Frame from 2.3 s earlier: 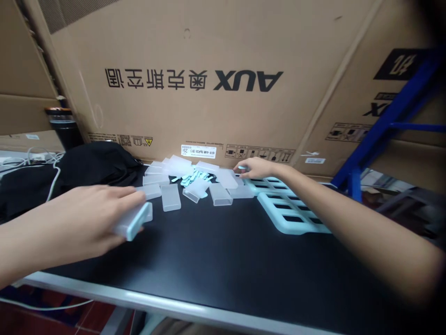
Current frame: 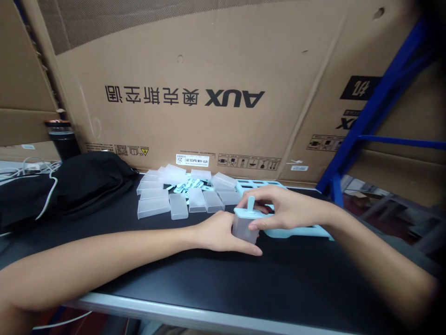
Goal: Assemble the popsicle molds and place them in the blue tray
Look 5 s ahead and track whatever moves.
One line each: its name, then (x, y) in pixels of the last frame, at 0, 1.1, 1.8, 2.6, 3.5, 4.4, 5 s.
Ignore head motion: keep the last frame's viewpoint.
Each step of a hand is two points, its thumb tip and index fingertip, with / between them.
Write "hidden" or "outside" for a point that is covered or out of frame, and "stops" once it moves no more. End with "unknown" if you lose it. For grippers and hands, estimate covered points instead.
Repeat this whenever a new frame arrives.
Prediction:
translucent popsicle mold with blue lid: (245, 226) (244, 171) (245, 175) hidden (246, 173) stops
blue popsicle stick: (251, 203) (250, 158) (250, 163) hidden (251, 162) stops
translucent popsicle mold: (213, 202) (213, 202) (213, 202) (213, 202) (248, 265) (211, 220) (219, 224)
blue mold lid: hidden hidden hidden hidden hidden (217, 220) (227, 248)
left hand: (263, 257)/(254, 238) (252, 249)/(256, 242) (251, 249)/(256, 243) (242, 235)/(235, 222) (266, 300)/(260, 260) (234, 237)/(223, 212) (229, 253)/(236, 238)
right hand: (251, 228)/(243, 213) (249, 167)/(242, 164) (242, 181)/(248, 170) (244, 174)/(244, 171) (209, 188)/(203, 184) (223, 218)/(221, 207) (200, 184)/(191, 185)

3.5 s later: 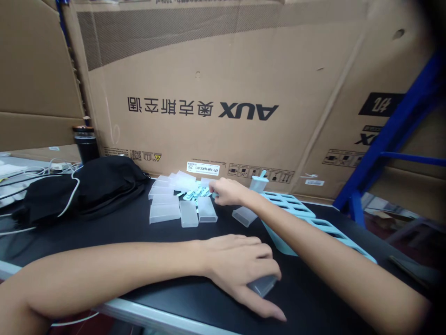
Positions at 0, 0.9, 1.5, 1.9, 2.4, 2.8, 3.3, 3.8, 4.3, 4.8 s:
translucent popsicle mold: (263, 283) (224, 232) (231, 236) (237, 239) (246, 244) (249, 235) (253, 232) (256, 230) (268, 211) (277, 180)
blue mold lid: hidden (231, 232) (238, 261) (234, 240) (254, 232) (251, 223) (255, 221) (259, 218) (275, 199) (278, 171)
blue popsicle stick: hidden hidden hidden hidden (276, 191) (276, 197) (249, 208) (269, 214) (281, 190) (279, 165)
left hand: (282, 324)/(275, 278) (248, 250)/(235, 223) (242, 268)/(249, 252) (244, 249)/(252, 242) (255, 253)/(255, 229) (247, 239)/(248, 218) (246, 233)/(229, 216) (247, 231)/(228, 218) (249, 232)/(232, 217) (242, 245)/(246, 241)
right hand: (220, 197)/(213, 193) (236, 230)/(234, 218) (211, 193)/(201, 192) (214, 195)/(212, 194) (271, 188)/(274, 193) (274, 200)/(273, 201) (263, 218)/(257, 211) (281, 214)/(272, 217) (269, 211)/(259, 203) (278, 174)/(274, 173)

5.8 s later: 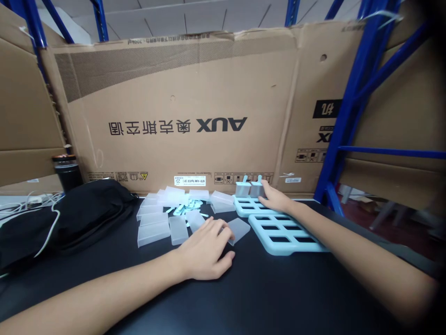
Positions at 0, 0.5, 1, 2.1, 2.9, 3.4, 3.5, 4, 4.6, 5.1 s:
translucent popsicle mold: (238, 230) (238, 234) (226, 250) (230, 267) (228, 238) (226, 234) (226, 235) (219, 232) (221, 235) hidden
blue mold lid: hidden hidden hidden hidden hidden hidden hidden (218, 190) (225, 228) (222, 237)
left hand: (232, 254)/(233, 243) (231, 253)/(226, 248) (223, 259)/(230, 250) (240, 295)/(243, 258) (238, 255)/(224, 240) (236, 250)/(223, 236) (236, 253)/(224, 235) (238, 245)/(224, 207) (221, 222)/(231, 232) (233, 242)/(233, 244)
right hand: (258, 197)/(258, 182) (261, 199)/(262, 181) (225, 201)/(221, 197) (210, 209)/(213, 210) (203, 208)/(190, 202) (200, 206)/(189, 201) (200, 205)/(189, 201) (220, 195)/(221, 195) (231, 229)/(222, 232) (231, 222)/(229, 223)

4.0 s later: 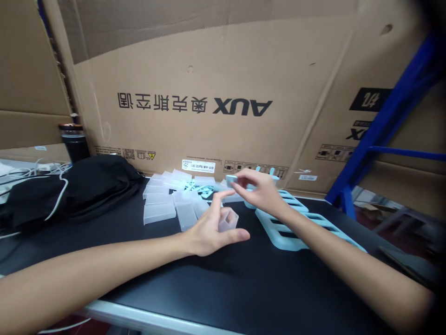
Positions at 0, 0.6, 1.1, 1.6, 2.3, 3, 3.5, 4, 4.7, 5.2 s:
translucent popsicle mold: (227, 220) (230, 224) hidden hidden (241, 230) (246, 227) (298, 181) (284, 185) (282, 184) (290, 184)
blue mold lid: (232, 178) (239, 218) (236, 227) (240, 245) (246, 219) (250, 212) (304, 171) (286, 178) (284, 178) (292, 179)
blue popsicle stick: hidden hidden hidden hidden (276, 188) (253, 203) (309, 166) (288, 172) (289, 172) (294, 173)
left hand: (253, 235)/(238, 196) (236, 210)/(242, 221) (247, 232)/(244, 233) (241, 255)/(250, 251) (246, 231)/(249, 203) (247, 231)/(244, 205) (243, 245)/(249, 246) (240, 246)/(243, 252) (240, 246)/(243, 250) (242, 246)/(240, 247)
right hand: (233, 183)/(234, 183) (244, 218)/(235, 220) (246, 212)/(242, 213) (235, 216)/(234, 219) (261, 190)/(259, 190) (247, 222)/(246, 209) (298, 171)/(297, 170) (284, 186)/(284, 180) (273, 190)/(292, 176) unknown

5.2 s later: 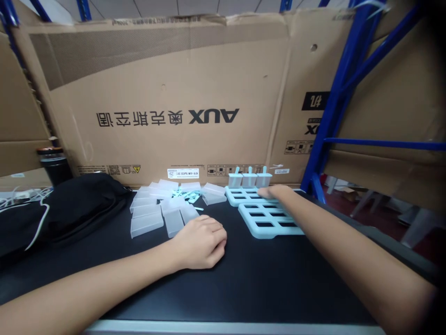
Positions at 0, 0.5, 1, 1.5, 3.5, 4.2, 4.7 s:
translucent popsicle mold: (190, 214) (190, 214) (217, 255) (219, 257) (192, 217) stops
translucent popsicle mold: hidden hidden hidden hidden (210, 206) (220, 208) (228, 209)
left hand: (223, 243)/(223, 245) (218, 239)/(214, 233) (228, 263)/(225, 246) (229, 265)/(228, 251) (226, 238)/(225, 235) (224, 239)/(226, 234) (220, 237)/(218, 232)

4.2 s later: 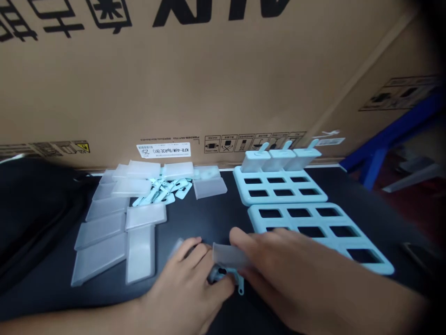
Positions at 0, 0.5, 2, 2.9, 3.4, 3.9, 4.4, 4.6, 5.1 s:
translucent popsicle mold: (219, 231) (234, 240) (222, 289) (253, 321) outside (223, 322) (225, 306) (225, 302) (257, 313)
blue mold lid: (223, 274) (219, 272) (218, 300) (202, 301) outside (226, 299) (229, 286) (229, 284) (265, 292)
blue popsicle stick: (240, 284) (240, 284) (240, 284) (217, 233) (207, 213) (218, 226) (256, 264) (259, 256) (263, 242)
left hand: (222, 288)/(227, 277) (217, 291)/(214, 276) (220, 302)/(202, 284) (214, 329)/(186, 306) outside outside/(232, 288) outside/(220, 294) (235, 332)/(218, 293) outside/(228, 297)

